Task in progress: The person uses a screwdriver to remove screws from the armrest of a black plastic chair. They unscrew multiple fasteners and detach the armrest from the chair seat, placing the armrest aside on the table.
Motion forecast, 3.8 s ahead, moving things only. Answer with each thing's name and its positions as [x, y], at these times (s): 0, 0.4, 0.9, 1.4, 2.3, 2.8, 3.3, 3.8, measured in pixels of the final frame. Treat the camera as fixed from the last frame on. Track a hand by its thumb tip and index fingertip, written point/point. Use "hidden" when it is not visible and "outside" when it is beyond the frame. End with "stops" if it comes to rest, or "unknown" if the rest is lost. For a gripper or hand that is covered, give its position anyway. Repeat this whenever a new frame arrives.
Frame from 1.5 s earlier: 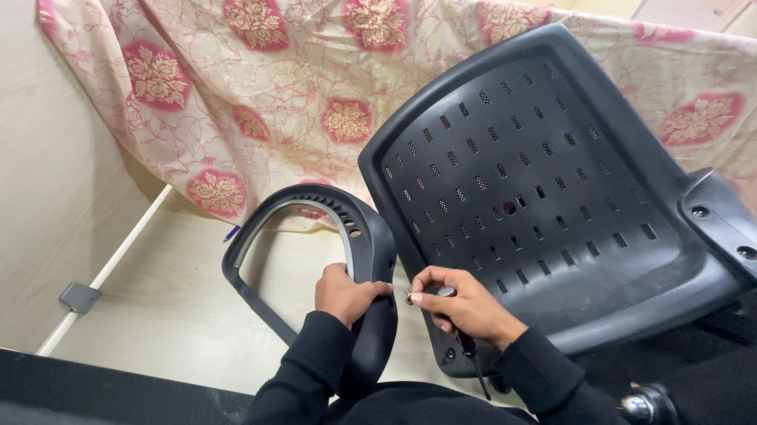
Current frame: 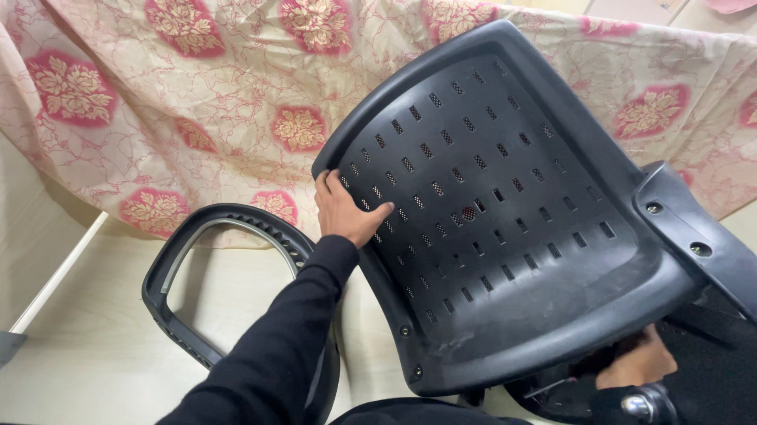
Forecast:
black perforated plastic chair: [491, 213] [496, 199] [482, 209] [457, 227] [421, 288] [387, 326] [405, 322] [416, 306]
black-handled screwdriver: [585, 368] hidden hidden hidden hidden hidden hidden [664, 270]
left hand: [389, 205]/[333, 170] [394, 170]/[331, 124] [365, 179]/[320, 137] [328, 198]/[291, 171] [259, 295]/[259, 289] [234, 219]/[208, 215] [497, 183]/[446, 163] [473, 213]/[458, 165]
right hand: [643, 310]/[631, 310] [687, 277]/[671, 266] [641, 284]/[645, 272] [624, 290]/[623, 277] [601, 276]/[589, 257] [562, 266]/[548, 246] [571, 266]/[577, 253] [632, 221]/[651, 223]

